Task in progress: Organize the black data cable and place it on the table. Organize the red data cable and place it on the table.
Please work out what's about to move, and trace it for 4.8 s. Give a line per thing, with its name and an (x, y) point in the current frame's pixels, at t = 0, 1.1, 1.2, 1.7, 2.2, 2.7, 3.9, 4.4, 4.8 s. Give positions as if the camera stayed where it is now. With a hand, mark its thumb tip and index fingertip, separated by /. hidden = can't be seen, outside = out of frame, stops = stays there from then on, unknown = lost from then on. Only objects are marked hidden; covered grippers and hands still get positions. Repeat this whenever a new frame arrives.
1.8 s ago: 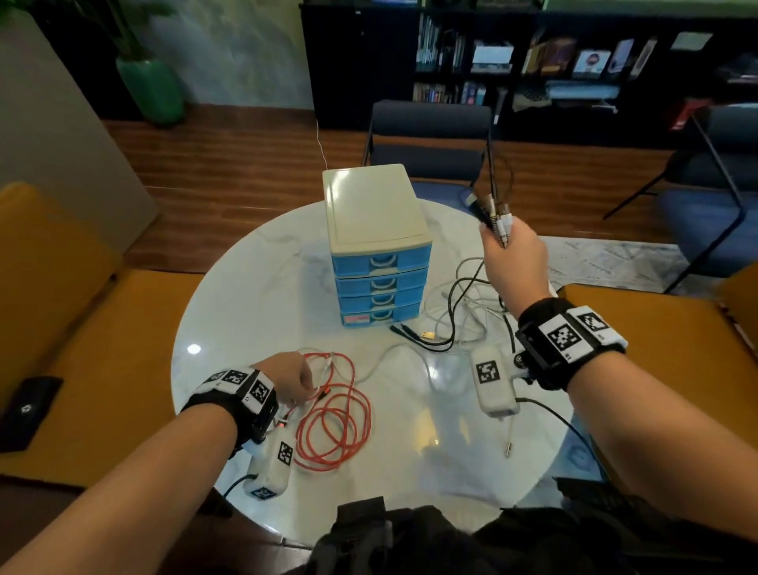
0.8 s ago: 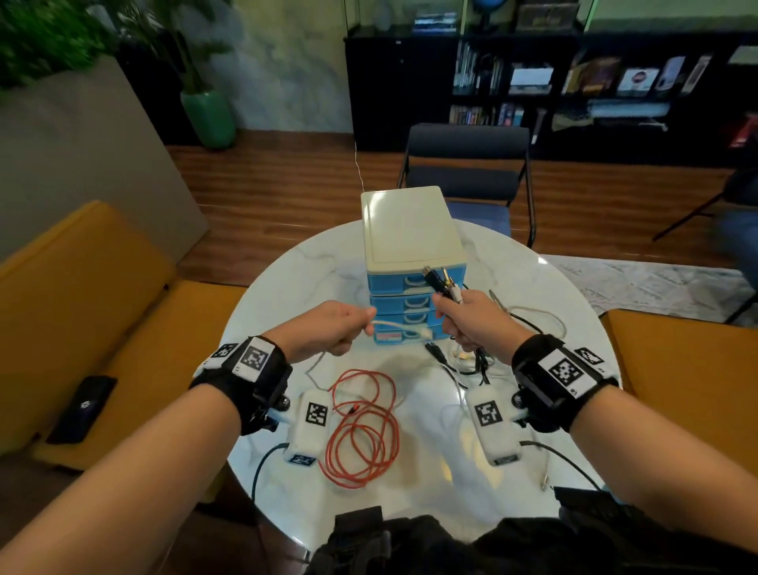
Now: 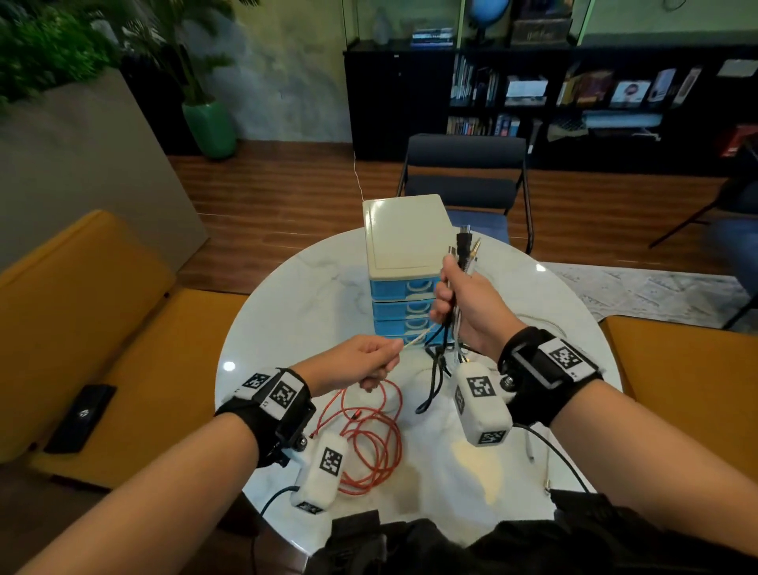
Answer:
bundle of black and white cables: (457, 279) (420, 314) (426, 307) (523, 236) (420, 306) (517, 258) (424, 301) (421, 294) (406, 311)
red data cable: (370, 441) (370, 441) (370, 441) (370, 441) (370, 441) (370, 441) (348, 437) (371, 418) (386, 440)
white data cable: (417, 338) (374, 355) (389, 321) (403, 283) (400, 350) (438, 310) (413, 333) (384, 326) hidden
left hand: (405, 341)/(391, 368) (395, 329)/(387, 345) (393, 325)/(388, 345) (330, 343)/(336, 362) (410, 328)/(405, 347) (379, 360)/(387, 369) (314, 400)/(309, 405) (406, 277)/(399, 267) (393, 240)/(405, 244)
right hand: (447, 256)/(443, 277) (400, 332)/(411, 337) (417, 319)/(420, 323) (508, 234)/(503, 243) (398, 308)/(410, 323) (508, 260)/(505, 266) (409, 302)/(419, 318) (398, 281)/(388, 301) (376, 293)/(375, 313)

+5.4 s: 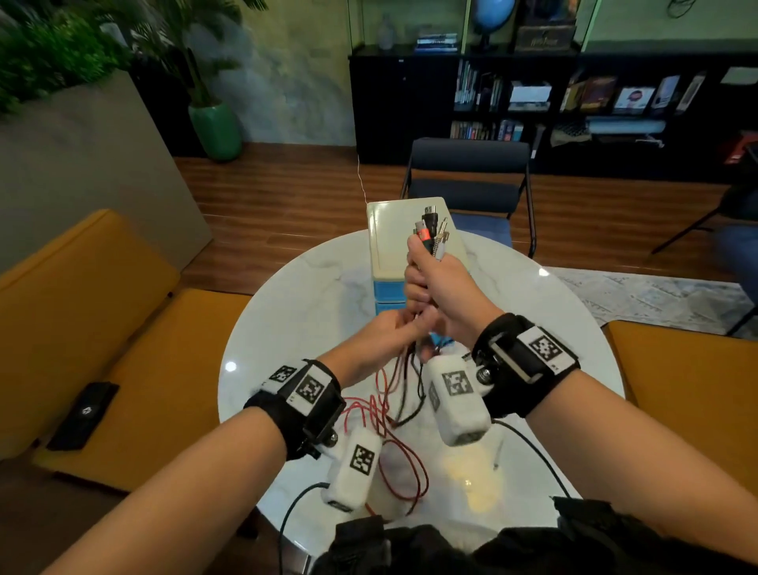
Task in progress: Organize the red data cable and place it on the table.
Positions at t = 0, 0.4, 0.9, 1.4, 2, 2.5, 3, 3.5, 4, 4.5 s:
bundle of black and white cables: (431, 255) (437, 309) (384, 291) (417, 345) (419, 294) (412, 294) (412, 295) (416, 295) (433, 292) (434, 310)
red data cable: (388, 439) (372, 452) (342, 267) (366, 343) (400, 358) (394, 361) (402, 369) (393, 377) (427, 287) (404, 335)
left hand: (444, 309)/(448, 333) (388, 377)/(368, 385) (276, 244)/(280, 245) (323, 347)/(346, 327) (404, 249)/(422, 262) (407, 244)/(434, 272) (411, 264)/(434, 271) (410, 255)/(416, 237) (439, 307)/(430, 335) (384, 375)/(366, 388)
right hand: (408, 240)/(410, 266) (438, 224)/(442, 245) (407, 218)/(412, 238) (415, 260)/(419, 283) (385, 289)/(398, 298) (378, 299)/(390, 302) (385, 299)/(394, 299) (396, 297)/(398, 303) (414, 234)/(422, 254) (454, 204)/(456, 242)

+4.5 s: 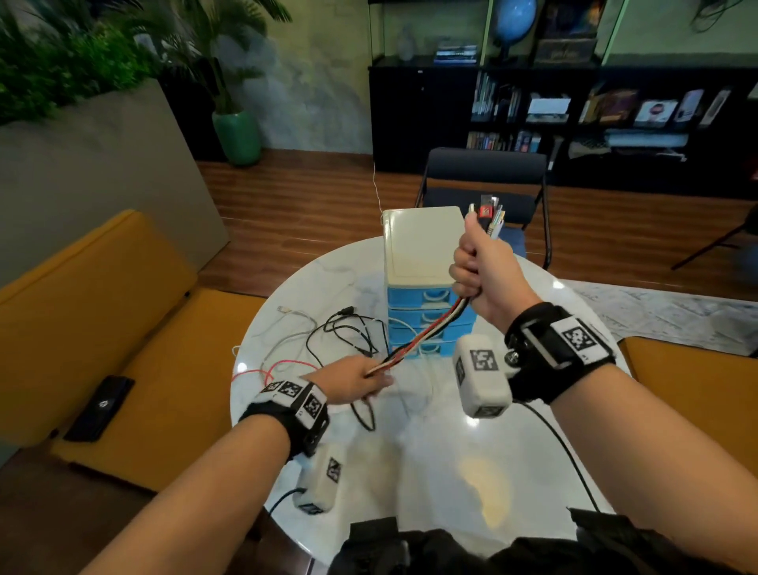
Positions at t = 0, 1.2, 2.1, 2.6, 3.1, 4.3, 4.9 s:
bundle of black and white cables: (448, 318) (451, 324) (440, 349) (429, 350) (423, 351) (422, 330) (426, 325)
red data cable: (424, 336) (427, 340) (449, 352) (440, 362) (433, 371) (398, 344) (405, 335)
left hand: (395, 380)/(377, 392) (420, 364)/(395, 381) (402, 327)/(397, 350) (411, 338)/(396, 346) (413, 345)/(410, 318) (355, 372)/(354, 344) (397, 343)/(387, 354)
right hand: (470, 213)/(472, 251) (460, 231)/(457, 257) (420, 280)/(415, 301) (407, 298)/(384, 305) (396, 319)/(386, 331) (415, 325)/(428, 344) (420, 324)/(426, 343)

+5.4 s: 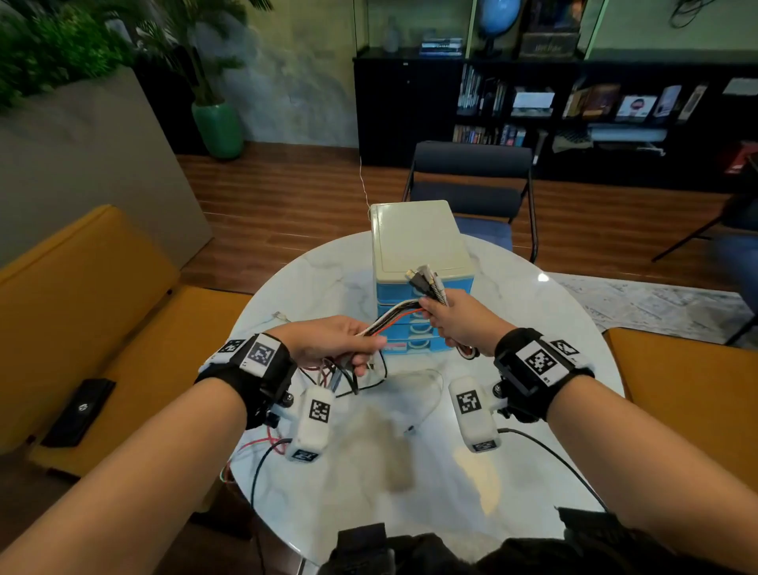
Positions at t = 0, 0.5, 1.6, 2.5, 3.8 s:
bundle of black and white cables: (420, 303) (442, 288) (441, 281) (409, 296) (436, 305)
red data cable: (397, 318) (382, 318) (378, 314) (386, 311) (441, 323)
left hand: (386, 341)/(370, 351) (308, 362)/(311, 351) (303, 380)/(313, 388) (386, 267)/(392, 321) (435, 294)/(432, 315)
right hand: (419, 297)/(424, 317) (448, 279)/(450, 293) (443, 264)/(441, 283) (405, 289)/(411, 307) (427, 253)/(403, 299)

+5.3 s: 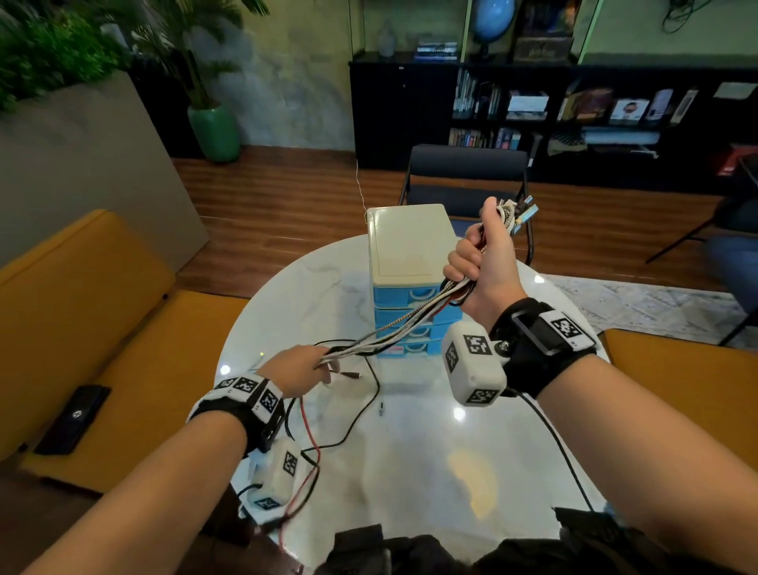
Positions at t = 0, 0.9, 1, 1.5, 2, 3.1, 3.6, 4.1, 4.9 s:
bundle of black and white cables: (456, 292) (448, 299) (448, 300) (445, 303) (449, 308) (423, 335) (413, 331) (411, 326) (425, 310)
red data cable: (308, 433) (426, 317) (420, 323) (423, 333) (445, 332) (430, 349) (359, 349) (357, 360) (368, 384)
left hand: (326, 371)/(339, 374) (422, 303)/(408, 342) (410, 303)/(401, 342) (415, 331)/(403, 367) (426, 341)/(402, 366) (419, 352)/(389, 271) (360, 331)/(335, 355) (385, 313)/(383, 361) (380, 286)/(380, 311)
right hand: (491, 201)/(477, 244) (486, 218)/(472, 258) (489, 218)/(472, 257) (488, 224)/(468, 258) (421, 252)/(433, 276) (385, 316)/(390, 346) (392, 343)/(400, 357) (390, 333)/(402, 344) (401, 288)/(403, 312)

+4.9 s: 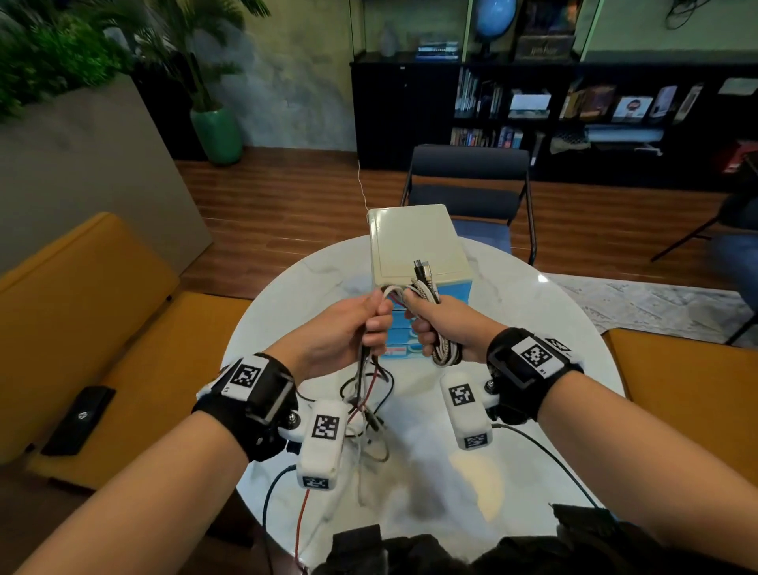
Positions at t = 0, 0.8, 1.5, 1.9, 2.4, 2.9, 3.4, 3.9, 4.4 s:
bundle of black and white cables: (426, 311) (422, 323) (419, 314) (432, 299) (448, 303) (443, 302) (453, 299) (460, 298) (455, 317)
red data cable: (370, 385) (417, 332) (407, 296) (430, 296) (395, 353) (391, 353) (432, 318) (435, 317) (412, 332)
left hand: (381, 288)/(381, 312) (423, 305)/(422, 326) (417, 337)/(410, 356) (446, 365)/(422, 392) (395, 376)/(378, 382) (374, 408)/(373, 359) (417, 341)/(408, 370) (389, 332)/(369, 369) (390, 322)/(384, 341)
right hand: (402, 289)/(405, 313) (413, 266)/(388, 287) (391, 297)/(388, 295) (412, 265)/(402, 273) (436, 248)/(450, 266) (434, 240)/(439, 253) (456, 241)/(461, 254) (472, 236)/(477, 252) (428, 280)/(434, 295)

